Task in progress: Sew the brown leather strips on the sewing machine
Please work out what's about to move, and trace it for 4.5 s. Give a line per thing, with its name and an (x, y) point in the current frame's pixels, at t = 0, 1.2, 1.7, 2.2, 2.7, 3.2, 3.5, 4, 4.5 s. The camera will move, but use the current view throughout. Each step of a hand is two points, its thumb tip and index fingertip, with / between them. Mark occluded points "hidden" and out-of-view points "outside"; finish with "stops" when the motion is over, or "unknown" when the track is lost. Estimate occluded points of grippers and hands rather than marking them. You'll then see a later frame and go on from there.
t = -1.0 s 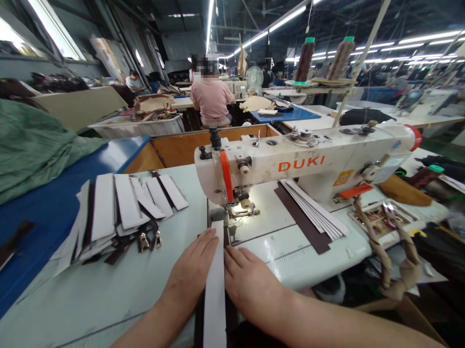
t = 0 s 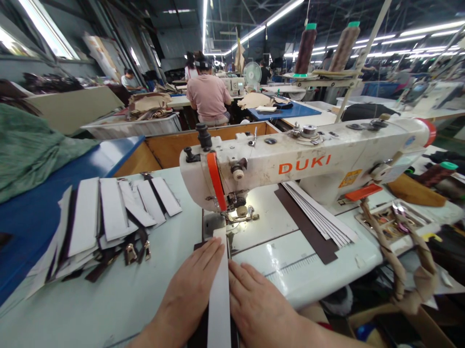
brown zipper with white-backed leather strip: (219, 295) (219, 286) (219, 284) (219, 284) (219, 284) (219, 285) (220, 290) (219, 300) (224, 285)
left hand: (211, 270)/(225, 249) (212, 268)/(225, 249) (211, 269)/(226, 248) (212, 269)/(226, 249) (213, 270)/(225, 249) (211, 269)/(225, 249) (208, 269)/(225, 249) (207, 268)/(225, 250) (213, 253)/(228, 241)
right hand: (222, 338)/(214, 282) (226, 308)/(214, 286) (229, 304)/(213, 286) (228, 305)/(213, 286) (229, 304)/(214, 287) (221, 314)/(214, 287) (228, 289)/(228, 284) (222, 278)/(227, 278) (224, 267)/(230, 267)

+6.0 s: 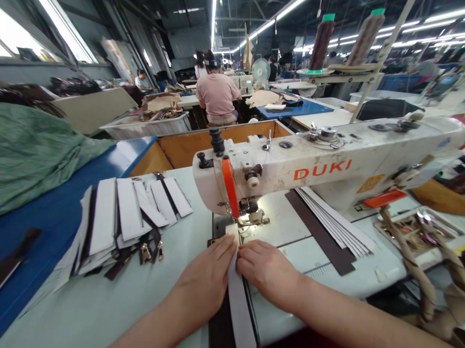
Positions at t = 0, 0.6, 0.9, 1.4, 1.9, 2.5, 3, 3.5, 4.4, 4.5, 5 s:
brown zipper with white-backed leather strip: (235, 287) (235, 294) (231, 293) (228, 288) (230, 286) (231, 286) (230, 288) (230, 291) (236, 280) (238, 278) (237, 275)
left hand: (220, 268)/(236, 246) (223, 260)/(239, 245) (223, 260)/(236, 242) (222, 260)/(235, 242) (224, 262)/(236, 245) (224, 261)/(237, 246) (224, 260)/(236, 247) (221, 261)/(236, 247) (224, 250)/(238, 235) stops
right hand: (236, 272)/(239, 272) (242, 265)/(244, 266) (240, 273)/(244, 279) (235, 284)/(239, 283) (235, 281)/(241, 283) (234, 283)/(240, 284) (233, 281)/(238, 282) (237, 261)/(238, 264) (236, 252)/(240, 257) (236, 250)/(240, 255) (236, 250)/(241, 252)

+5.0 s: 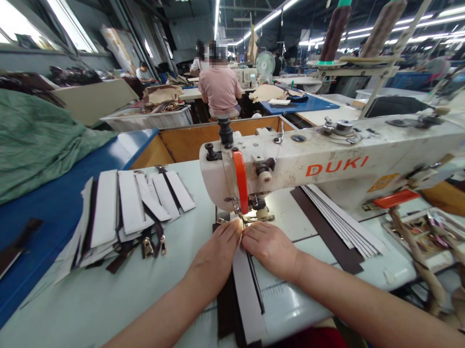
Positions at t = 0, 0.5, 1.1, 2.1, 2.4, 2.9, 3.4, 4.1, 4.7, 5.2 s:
left hand: (228, 242)/(242, 229) (239, 343)/(254, 309) outside/(260, 337) outside/(260, 336) outside/(259, 333) outside/(262, 333) (238, 327)/(259, 311) (248, 269)/(246, 241) (249, 282)/(250, 262) (248, 290)/(252, 269)
right hand: (240, 246)/(245, 249) (262, 286)/(252, 279) (277, 325)/(265, 323) (278, 330)/(266, 325) (279, 334)/(266, 325) (278, 336)/(267, 328) (271, 332)/(261, 325) (267, 328)/(266, 326) stops

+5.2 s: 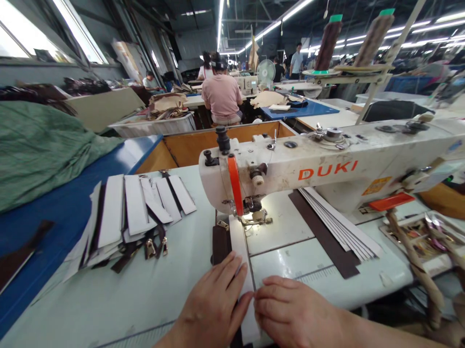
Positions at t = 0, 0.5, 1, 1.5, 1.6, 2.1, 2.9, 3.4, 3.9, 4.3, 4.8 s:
brown zipper with white-backed leather strip: (243, 272) (239, 250) (237, 253) (238, 253) (237, 252) (235, 246) (237, 221) (211, 250) (206, 253) (204, 254) (213, 252)
pile of white zipper panels: (135, 213) (135, 213) (135, 213) (135, 213) (135, 213) (135, 213) (135, 213) (135, 213) (118, 221) (93, 230) (107, 225)
left hand: (245, 290)/(250, 270) (242, 258)/(245, 243) (239, 299)/(251, 286) (239, 296)/(251, 285) (239, 296)/(251, 286) (236, 274)/(248, 266) (234, 222)/(238, 220) (204, 288)/(218, 271) (175, 223)/(176, 210) (152, 240)/(158, 224) (205, 277)/(231, 260)
right hand: (262, 329)/(260, 328) (255, 289)/(252, 290) (258, 288)/(251, 282) (261, 286)/(254, 284) (259, 286)/(253, 285) (253, 268)/(251, 269) (246, 234)/(247, 239) (229, 278)/(216, 275) (227, 286)/(213, 283) (226, 286)/(215, 279) (247, 314)/(230, 309)

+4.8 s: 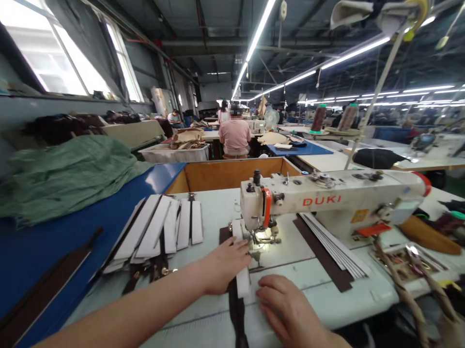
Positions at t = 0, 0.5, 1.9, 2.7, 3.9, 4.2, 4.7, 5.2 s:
brown zipper with white-backed leather strip: (237, 259) hidden (229, 282) (236, 289) (230, 300) (239, 304) stops
brown leather strip: (321, 253) (321, 253) (321, 253) (248, 291) (247, 305) (257, 316) (259, 320) (256, 320)
white-backed leather strip: hidden hidden (326, 234) (268, 305) (237, 303) (248, 308) (252, 308) (251, 304)
right hand: (267, 305)/(255, 300) (299, 299)/(288, 288) (339, 266)/(330, 266) (257, 264)/(256, 260) (246, 293)/(243, 283) (256, 305)/(251, 287) (259, 314)/(248, 295) outside/(248, 304)

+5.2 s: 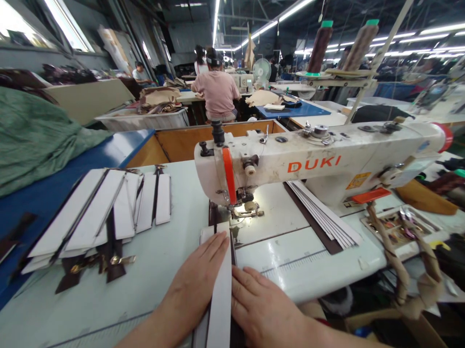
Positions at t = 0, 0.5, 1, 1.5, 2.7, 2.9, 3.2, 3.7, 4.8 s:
brown zipper with white-backed leather strip: (211, 288) (212, 285) (213, 280) (213, 278) (214, 288) (213, 295) (212, 297) (212, 292) (220, 263)
brown leather strip: (235, 292) (235, 284) (234, 279) (234, 276) (238, 286) (238, 287) (239, 289) (239, 291) (242, 269)
white-backed leather strip: (222, 290) (225, 286) (226, 279) (226, 277) (228, 286) (231, 288) (230, 289) (228, 289) (233, 262)
left hand: (216, 262)/(230, 244) (214, 262)/(230, 243) (214, 263)/(229, 242) (215, 265)/(230, 242) (215, 260)/(232, 242) (219, 261)/(233, 242) (218, 264)/(233, 243) (220, 255)/(232, 242) (228, 233)/(236, 221)
right hand: (234, 340)/(217, 292) (232, 336)/(222, 298) (234, 313)/(227, 299) (232, 311)/(228, 299) (234, 323)/(224, 301) (232, 294)/(231, 291) (234, 276)/(233, 274) (228, 270)/(231, 271) (233, 245)/(238, 248)

